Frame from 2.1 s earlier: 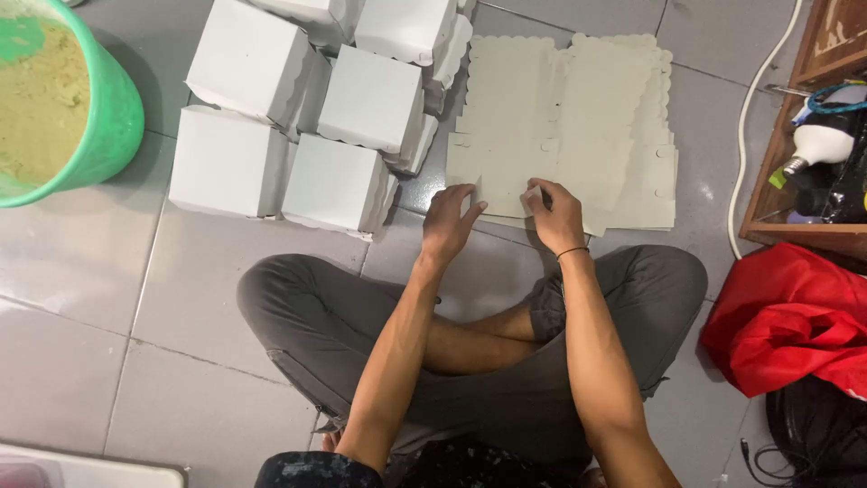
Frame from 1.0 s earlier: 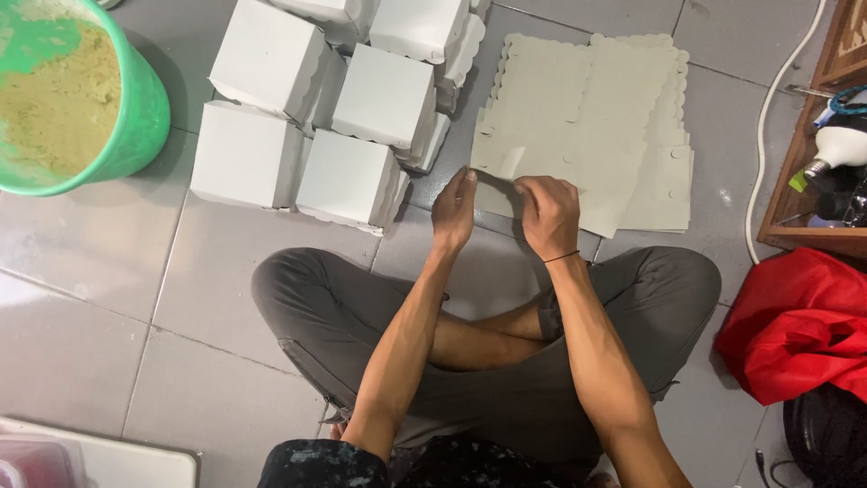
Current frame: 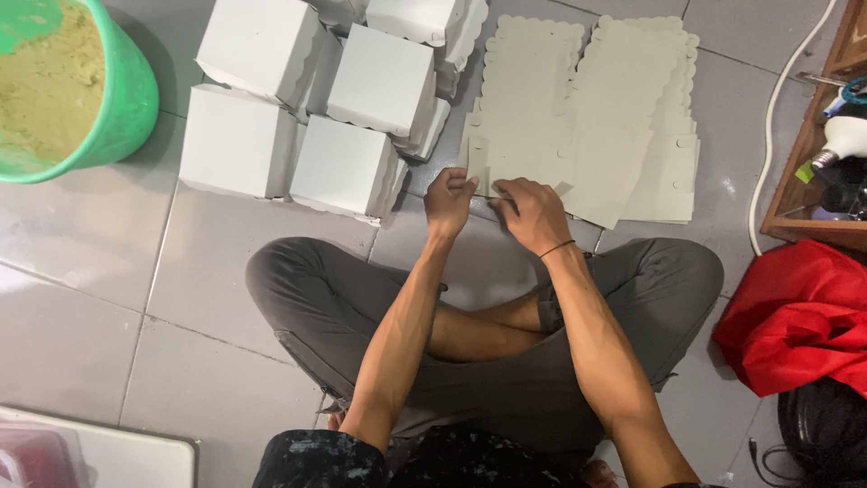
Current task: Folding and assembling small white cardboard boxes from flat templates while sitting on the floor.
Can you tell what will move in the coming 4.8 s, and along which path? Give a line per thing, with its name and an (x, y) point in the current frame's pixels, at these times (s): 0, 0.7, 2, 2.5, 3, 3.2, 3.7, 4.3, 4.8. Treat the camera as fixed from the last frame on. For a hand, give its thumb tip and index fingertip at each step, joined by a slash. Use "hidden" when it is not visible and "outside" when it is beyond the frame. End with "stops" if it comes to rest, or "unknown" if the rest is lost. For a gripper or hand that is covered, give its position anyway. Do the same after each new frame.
scalloped cardboard box template: (528, 111) (528, 112) (532, 113) (532, 113) (504, 124) (512, 118) (508, 113) stops
left hand: (473, 182)/(467, 175) (491, 184)/(476, 173) (495, 205)/(488, 186) (479, 200)/(478, 201) (460, 191)/(448, 184) (503, 212)/(495, 194) (498, 210)/(501, 199) stops
right hand: (498, 198)/(496, 187) (503, 197)/(502, 184) (510, 202)/(500, 194) (506, 189)/(493, 183) (530, 212)/(540, 198) (524, 213)/(532, 200) (518, 208)/(520, 192) (511, 206)/(519, 194) (509, 206)/(516, 195)

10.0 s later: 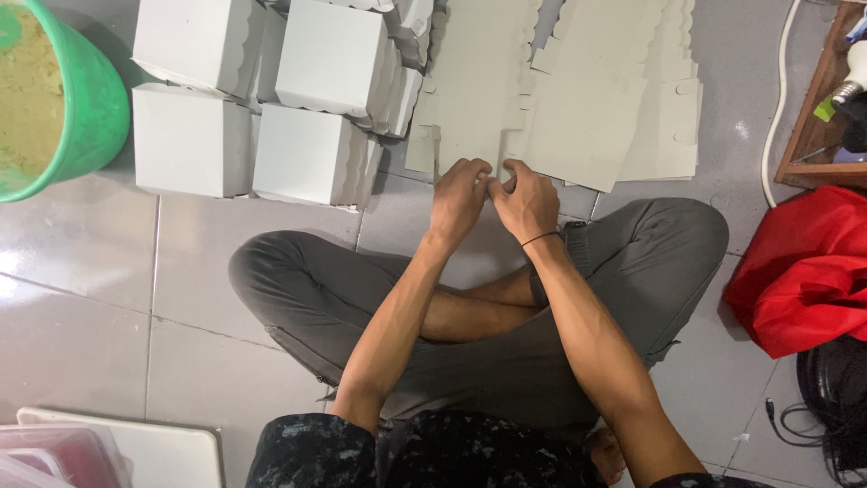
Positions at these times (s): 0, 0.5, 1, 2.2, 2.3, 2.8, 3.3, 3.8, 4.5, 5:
scalloped cardboard box template: (480, 88) (486, 94) (494, 110) (494, 139) (495, 138) (510, 157) (522, 150) (520, 154) (529, 147) (530, 149)
left hand: (480, 181)/(489, 172) (460, 152)/(418, 131) (453, 186)/(455, 132) (466, 192)/(472, 144) (470, 193)/(480, 147) (492, 202)/(498, 178) (479, 199)/(478, 191) (483, 174)/(482, 172) stops
right hand: (498, 182)/(507, 170) (518, 183)/(521, 168) (525, 173)/(544, 146) (532, 180)/(533, 142) (532, 182)/(532, 147) (488, 172)/(497, 163) (495, 172)/(498, 158) (494, 178)/(496, 169) stops

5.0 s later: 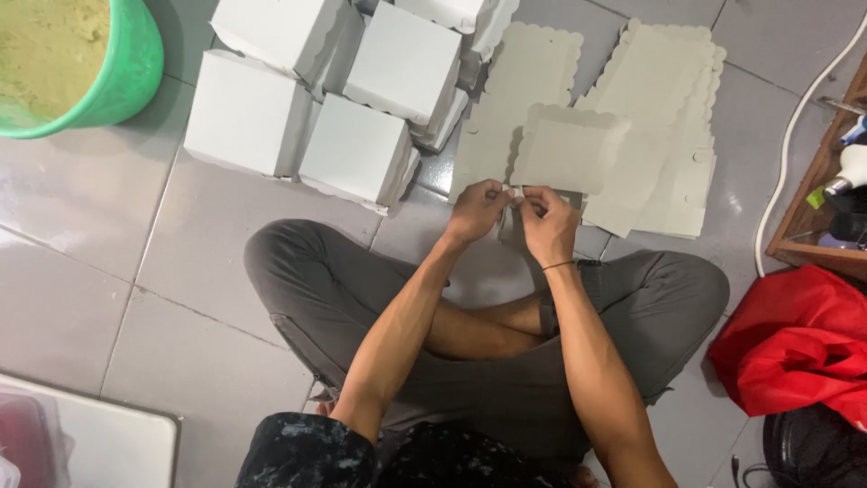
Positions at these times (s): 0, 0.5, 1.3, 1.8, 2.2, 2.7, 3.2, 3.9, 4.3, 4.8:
scalloped cardboard box template: (558, 182) (555, 181) (532, 182) (499, 157) (490, 160) (493, 164) (497, 165) (495, 166) (495, 169) (502, 172)
left hand: (509, 194)/(507, 198) (508, 197)/(505, 197) (499, 198)/(497, 215) (467, 179)/(470, 196) (524, 180)/(508, 178) (516, 184)/(518, 184) (521, 190)/(521, 189) (518, 190)/(518, 190) (516, 191)/(516, 188) (509, 202)/(510, 200)
right hand: (521, 201)/(523, 195) (521, 199)/(519, 192) (520, 204)/(518, 201) (539, 185)/(551, 174) (534, 194)/(533, 178) (530, 193)/(537, 180) (530, 194)/(539, 184) (527, 192)/(536, 184) (535, 194)/(532, 189) (515, 204)/(526, 204)

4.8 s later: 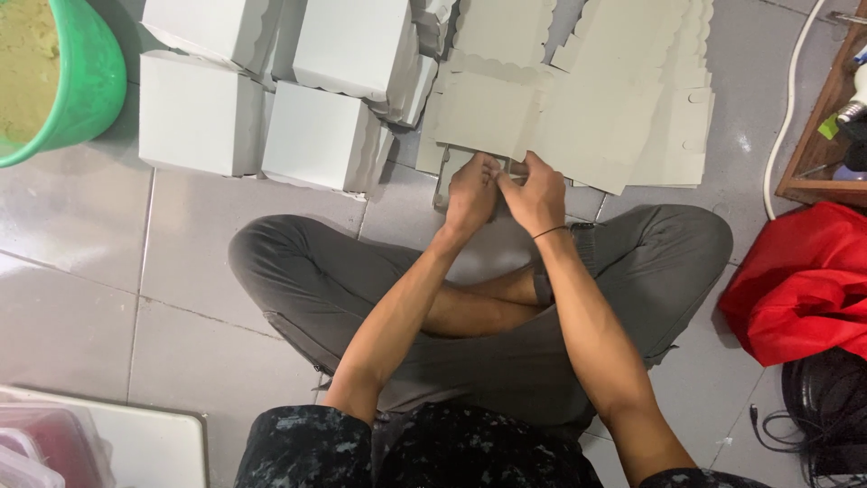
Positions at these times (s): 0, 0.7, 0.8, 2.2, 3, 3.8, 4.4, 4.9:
scalloped cardboard box template: (482, 142) (484, 158) (492, 164) (475, 194) (472, 195) (477, 196) (473, 195) (470, 188)
left hand: (493, 173)/(495, 171) (453, 138)/(437, 115) (465, 141)/(451, 119) (506, 160)/(505, 154) (506, 160)/(504, 155) (502, 158)/(508, 154) (500, 155)/(501, 150) (500, 152)/(500, 145)
right hand: (499, 175)/(511, 174) (518, 153)/(532, 133) (542, 136)/(558, 115) (524, 151)/(519, 150) (520, 159)/(519, 154) (518, 155)/(519, 153) (518, 154)/(512, 148) (513, 155)/(511, 147)

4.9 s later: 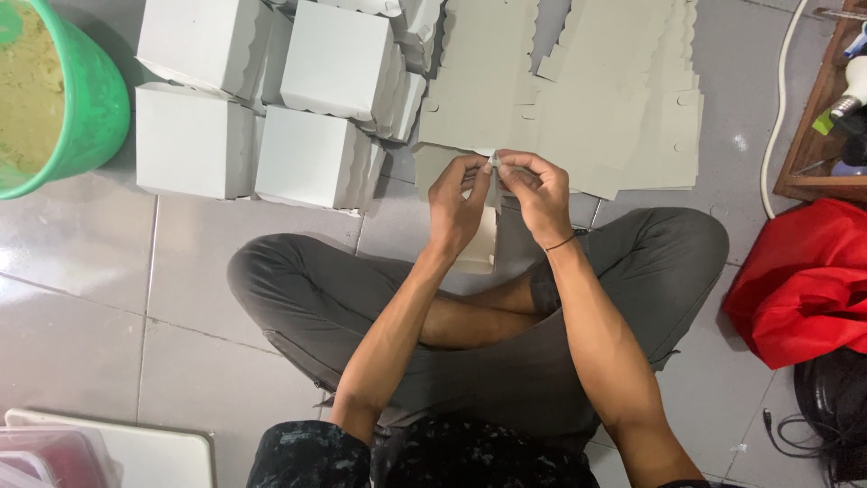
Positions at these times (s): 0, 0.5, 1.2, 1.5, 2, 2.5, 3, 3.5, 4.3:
scalloped cardboard box template: (461, 203) (459, 207) (456, 209) (457, 209) (502, 202) (511, 212) (512, 213) (503, 214) (504, 216)
left hand: (487, 168)/(488, 161) (486, 169)/(485, 159) (478, 169)/(483, 165) (485, 173)/(485, 168) (481, 159)/(446, 123) (487, 174)/(501, 157) (483, 168)/(477, 142) stops
right hand: (502, 169)/(500, 162) (496, 173)/(495, 166) (487, 178)/(494, 164) (484, 173)/(495, 152) (560, 149)/(554, 130) (491, 169)/(492, 151) (507, 167)/(500, 162) (497, 171)/(494, 154) (504, 170)/(495, 155)

